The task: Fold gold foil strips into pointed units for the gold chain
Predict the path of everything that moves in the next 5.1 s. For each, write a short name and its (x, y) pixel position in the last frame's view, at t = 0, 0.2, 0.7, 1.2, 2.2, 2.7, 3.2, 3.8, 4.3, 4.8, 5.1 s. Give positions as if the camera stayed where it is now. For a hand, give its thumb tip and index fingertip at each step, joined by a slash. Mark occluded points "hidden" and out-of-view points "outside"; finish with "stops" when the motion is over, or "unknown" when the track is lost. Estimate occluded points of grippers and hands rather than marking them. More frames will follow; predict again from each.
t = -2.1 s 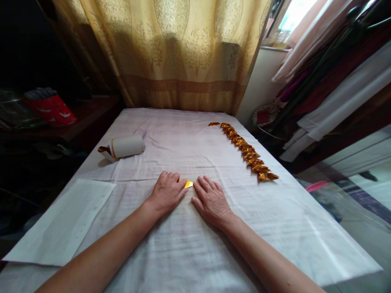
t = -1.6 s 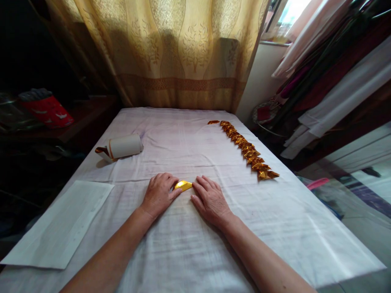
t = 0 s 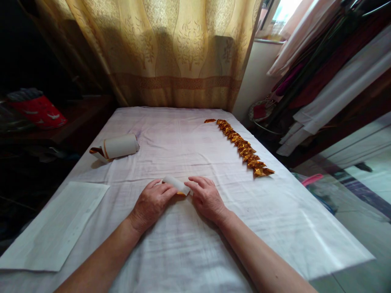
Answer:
left hand: (173, 194)/(179, 192) (169, 195)/(176, 195) (166, 198)/(174, 196) (173, 201)/(173, 197) (176, 201)/(173, 199) (177, 201)/(173, 198) (176, 201)/(173, 199) (175, 202)/(173, 198) (167, 200)/(174, 190) (162, 192)/(170, 187) (166, 194)/(169, 196)
right hand: (195, 191)/(184, 184) (187, 196)/(181, 194) (181, 202)/(179, 204) (182, 198)/(180, 200) (179, 195)/(179, 197) (179, 197)/(179, 197) (184, 190)/(181, 194) (187, 186)/(181, 187) (183, 179)/(182, 177) (186, 181)/(184, 178) (189, 185)/(182, 180)

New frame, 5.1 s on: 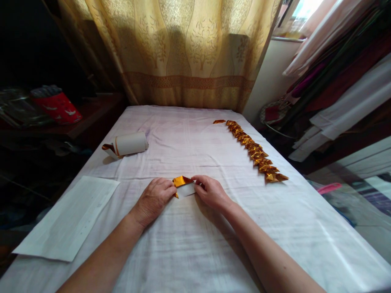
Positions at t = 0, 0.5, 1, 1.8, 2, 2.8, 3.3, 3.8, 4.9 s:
left hand: (174, 194)/(176, 196) (182, 201)/(179, 198) (182, 198)/(185, 198) (185, 204)/(192, 197) (186, 204)/(193, 197) (184, 204)/(190, 197) (184, 204)/(191, 196) (185, 204)/(191, 198) (166, 193)/(169, 193)
right hand: (197, 186)/(190, 180) (195, 193)/(189, 192) (195, 194)/(191, 194) (192, 189)/(194, 192) (193, 189)/(194, 192) (192, 191)/(194, 191) (193, 190)/(195, 189) (192, 190)/(195, 189) (191, 192)/(188, 190)

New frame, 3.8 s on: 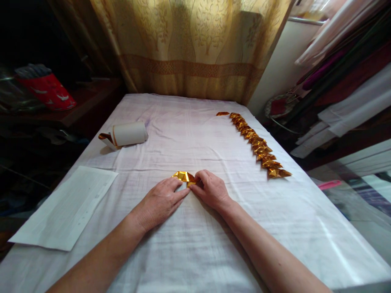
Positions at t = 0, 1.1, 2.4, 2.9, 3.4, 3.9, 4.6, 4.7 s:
left hand: (185, 198)/(192, 191) (166, 186)/(169, 186) (173, 182)/(173, 182) (172, 177)/(171, 178) (172, 178)/(177, 175) (172, 178)/(178, 175) (171, 179)/(176, 175) (176, 183)/(179, 176)
right hand: (192, 184)/(196, 183) (191, 185)/(189, 183) (192, 183)/(189, 183) (193, 178)/(191, 180) (194, 177)/(190, 175) (182, 190)/(182, 173) stops

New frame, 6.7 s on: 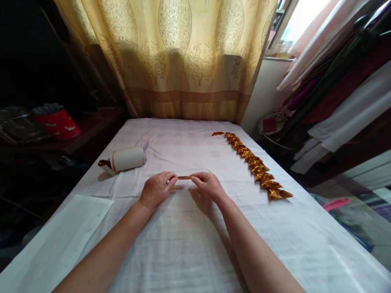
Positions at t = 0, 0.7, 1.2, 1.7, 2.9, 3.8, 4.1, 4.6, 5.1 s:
folded gold foil piece: (184, 177) (184, 167) (181, 166) (182, 167) (186, 166) (218, 133) stops
left hand: (176, 178)/(175, 181) (176, 171)/(176, 171) (174, 172)/(174, 172) (173, 171)/(173, 176) (177, 171)/(177, 175) (173, 169)/(174, 176) (174, 169)/(174, 176) (174, 169)/(174, 176) (163, 164)/(166, 172)
right hand: (191, 178)/(187, 180) (190, 168)/(186, 169) (189, 170)/(184, 170) (191, 169)/(189, 168) (196, 166)/(194, 167) (228, 132)/(227, 135) (221, 136)/(221, 137) (216, 139)/(217, 139) (203, 145)/(202, 144)

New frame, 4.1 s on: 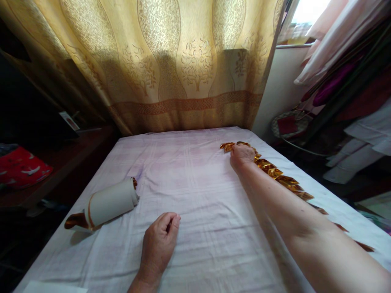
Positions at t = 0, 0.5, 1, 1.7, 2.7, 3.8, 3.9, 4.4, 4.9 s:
white-backed gold foil sheet: hidden hidden hidden (112, 202) (179, 211) (190, 230) (191, 230) (197, 236) (195, 223)
left hand: (177, 216)/(179, 222) (177, 216)/(179, 223) (161, 211)/(166, 219) (104, 218)/(103, 209) (151, 215)/(152, 197) (179, 223)/(183, 210) (179, 223)/(183, 212) (179, 225)/(187, 220) (185, 225)/(183, 205)
right hand: (233, 149)/(233, 150) (228, 153)/(227, 152) (212, 165)/(210, 162) (126, 203)/(124, 187) (197, 214)/(188, 204) (219, 238)/(193, 238) (217, 235)/(194, 234) (217, 232)/(217, 245) (213, 217)/(209, 210)

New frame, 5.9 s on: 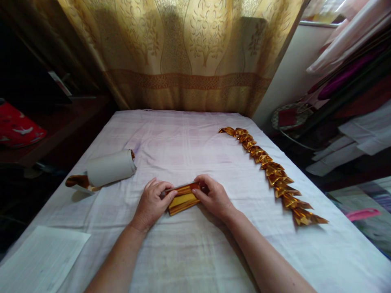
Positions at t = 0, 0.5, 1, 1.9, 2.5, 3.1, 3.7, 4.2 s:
left hand: (175, 190)/(173, 191) (175, 190)/(173, 193) (175, 190)/(174, 190) (173, 191)/(175, 188) (177, 201)/(175, 192) (179, 209)/(176, 192) (182, 208)/(177, 193) (172, 211)/(175, 192)
right hand: (195, 190)/(193, 184) (196, 186)/(193, 180) (196, 189)/(193, 189) (196, 188)/(192, 188) (192, 192)/(191, 192) (185, 207)/(191, 194) (202, 208)/(193, 194) (202, 209)/(193, 194)

